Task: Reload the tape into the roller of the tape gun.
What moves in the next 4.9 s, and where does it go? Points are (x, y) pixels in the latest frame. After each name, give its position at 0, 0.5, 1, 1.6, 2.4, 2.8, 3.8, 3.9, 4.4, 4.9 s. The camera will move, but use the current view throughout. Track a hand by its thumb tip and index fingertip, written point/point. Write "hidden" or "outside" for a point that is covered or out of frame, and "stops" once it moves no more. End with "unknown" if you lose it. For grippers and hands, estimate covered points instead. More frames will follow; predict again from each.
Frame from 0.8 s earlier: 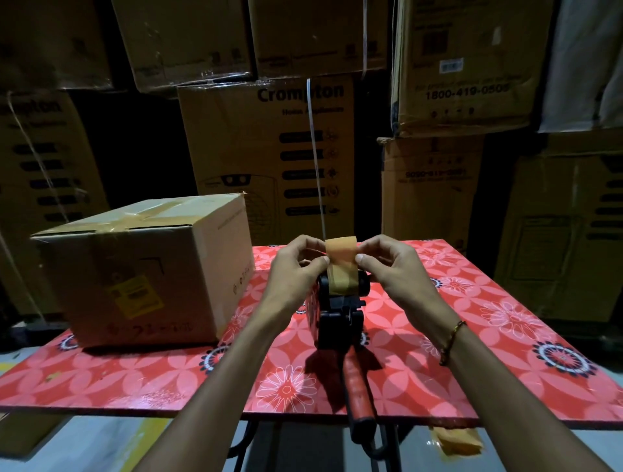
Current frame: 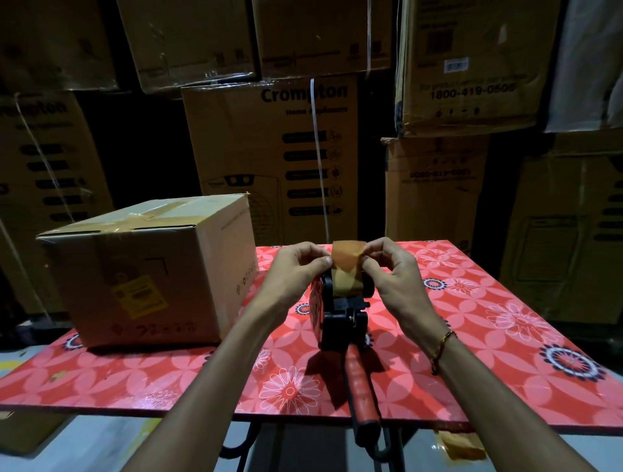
left hand: (330, 261)/(334, 262) (326, 262)/(333, 263) (326, 262)/(333, 263) (322, 255)/(333, 261) (341, 280)/(336, 253) (343, 279)/(338, 252) (349, 256)/(345, 265) (346, 255)/(341, 264) (338, 251)/(333, 266) (352, 264)/(347, 269)
right hand: (365, 260)/(359, 258) (369, 269)/(357, 268) (370, 269)/(356, 269) (369, 271)/(354, 273) (371, 257)/(360, 256) (362, 257)/(362, 247) (348, 256)/(345, 249) (352, 256)/(346, 246) (355, 256)/(350, 265) (353, 256)/(349, 267)

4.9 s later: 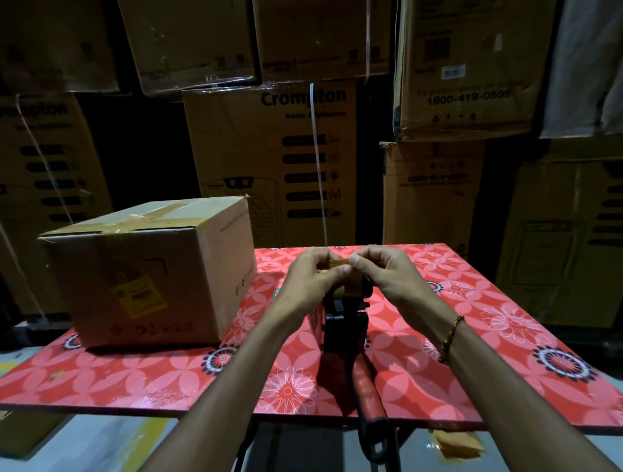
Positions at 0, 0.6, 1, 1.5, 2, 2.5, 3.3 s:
red-handled tape gun with brown tape: (344, 320) (344, 321) (344, 321) (347, 326) (344, 325) (347, 300) (394, 281)
left hand: (350, 266)/(344, 271) (351, 263)/(349, 272) (346, 259)/(353, 270) (328, 264)/(319, 254) (329, 294)/(327, 269) (321, 265)/(314, 271) (359, 262)/(364, 289)
right hand: (350, 258)/(346, 268) (355, 256)/(351, 268) (360, 254)/(350, 261) (368, 315)/(370, 338) (326, 365)/(341, 356) (352, 338)/(356, 324) (400, 301)/(405, 274)

